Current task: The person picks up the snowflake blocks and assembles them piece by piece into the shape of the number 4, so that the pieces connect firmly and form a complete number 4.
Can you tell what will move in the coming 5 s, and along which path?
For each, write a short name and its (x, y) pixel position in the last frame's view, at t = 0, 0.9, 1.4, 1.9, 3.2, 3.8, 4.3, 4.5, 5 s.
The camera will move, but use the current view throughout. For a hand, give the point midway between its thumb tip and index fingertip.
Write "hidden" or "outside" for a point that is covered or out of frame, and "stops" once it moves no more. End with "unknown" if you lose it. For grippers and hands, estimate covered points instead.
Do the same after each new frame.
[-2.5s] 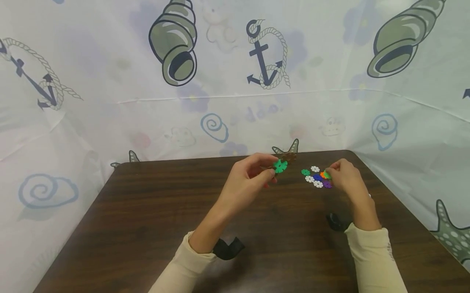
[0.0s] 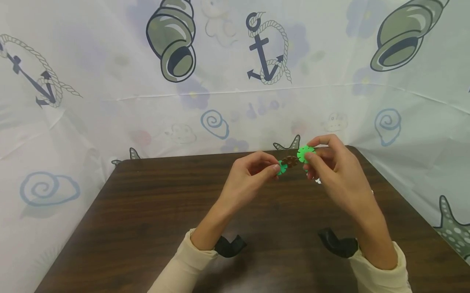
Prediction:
light green snowflake block: (305, 154) (302, 156) (297, 157) (293, 157) (291, 159) (292, 161) stops
right hand: (299, 151) (295, 154) (290, 155) (285, 154) (305, 160) (335, 180) (355, 193) (360, 195) (362, 196)

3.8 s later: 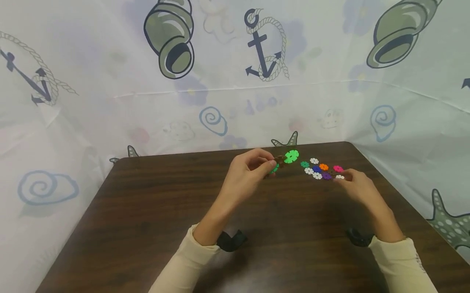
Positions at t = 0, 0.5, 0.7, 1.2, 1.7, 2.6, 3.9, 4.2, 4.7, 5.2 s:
white snowflake block: (364, 185) (364, 185) (364, 185) (360, 185) (356, 186) (323, 177) (304, 155) stops
right hand: (333, 175) (352, 187) (356, 189) (359, 190) (355, 186) (317, 176) (300, 149) (300, 152) stops

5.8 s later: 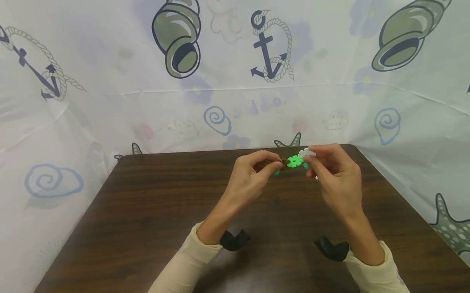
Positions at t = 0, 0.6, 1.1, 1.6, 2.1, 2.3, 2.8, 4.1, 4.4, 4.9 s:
chain of pink, brown and green snowflake blocks: (277, 173) (276, 172) (274, 170) (272, 168) (279, 149) (278, 148) (271, 151) (264, 153) stops
light green snowflake block: (295, 161) (294, 161) (292, 162) (294, 165) (296, 159) (295, 158) (288, 160) (282, 161) stops
white snowflake block: (306, 154) (305, 155) (302, 158) (305, 164) (305, 160) (304, 159) (297, 161) (292, 164) stops
left hand: (276, 163) (275, 161) (273, 163) (249, 138) (260, 154) (271, 164) (281, 169) stops
right hand: (301, 155) (301, 155) (297, 156) (302, 164) (301, 164) (298, 164) (292, 165) (338, 164) (336, 179) (331, 183)

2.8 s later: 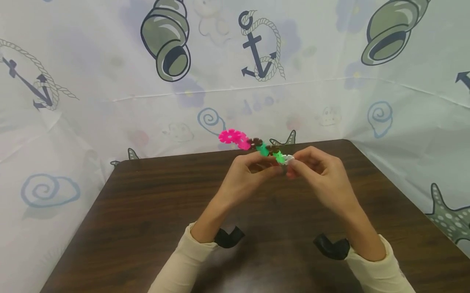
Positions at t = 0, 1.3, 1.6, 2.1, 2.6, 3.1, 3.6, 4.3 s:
white snowflake block: hidden (338, 176) (338, 176) (334, 176) (331, 179) (332, 179) (327, 172) (318, 161)
right hand: (284, 162) (332, 160) (332, 175) (327, 179) (327, 181) (328, 181) (321, 172) (311, 160)

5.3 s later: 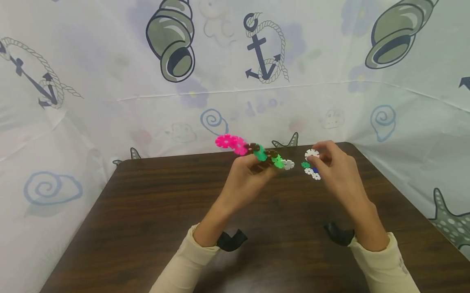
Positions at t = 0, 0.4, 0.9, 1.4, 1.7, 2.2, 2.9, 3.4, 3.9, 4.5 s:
chain of pink, brown and green snowflake blocks: (260, 153) (260, 151) (260, 151) (263, 152) (267, 154) (272, 157) (280, 159) (279, 153) (273, 152) (274, 154)
white snowflake block: (312, 155) (310, 153) (308, 157) (302, 157) (299, 158) (295, 161) (296, 162) (295, 160) stops
right hand: (304, 153) (303, 152) (302, 154) (295, 156) (291, 155) (289, 159) (289, 160) (287, 157) (309, 143) (316, 146)

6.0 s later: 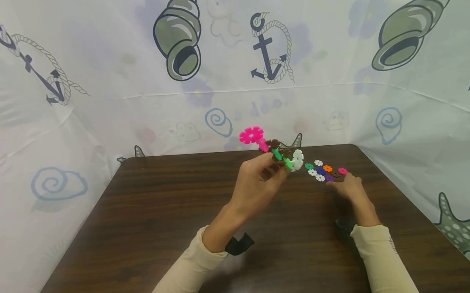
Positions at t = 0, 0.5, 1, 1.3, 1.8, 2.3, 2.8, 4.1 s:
purple snowflake block: (330, 178) (330, 178) (329, 179) (328, 181) (328, 180) (321, 171) (319, 164) (320, 155)
right hand: (333, 179) (322, 180) (319, 180) (319, 182) (322, 184) (313, 170) (309, 162) (311, 150)

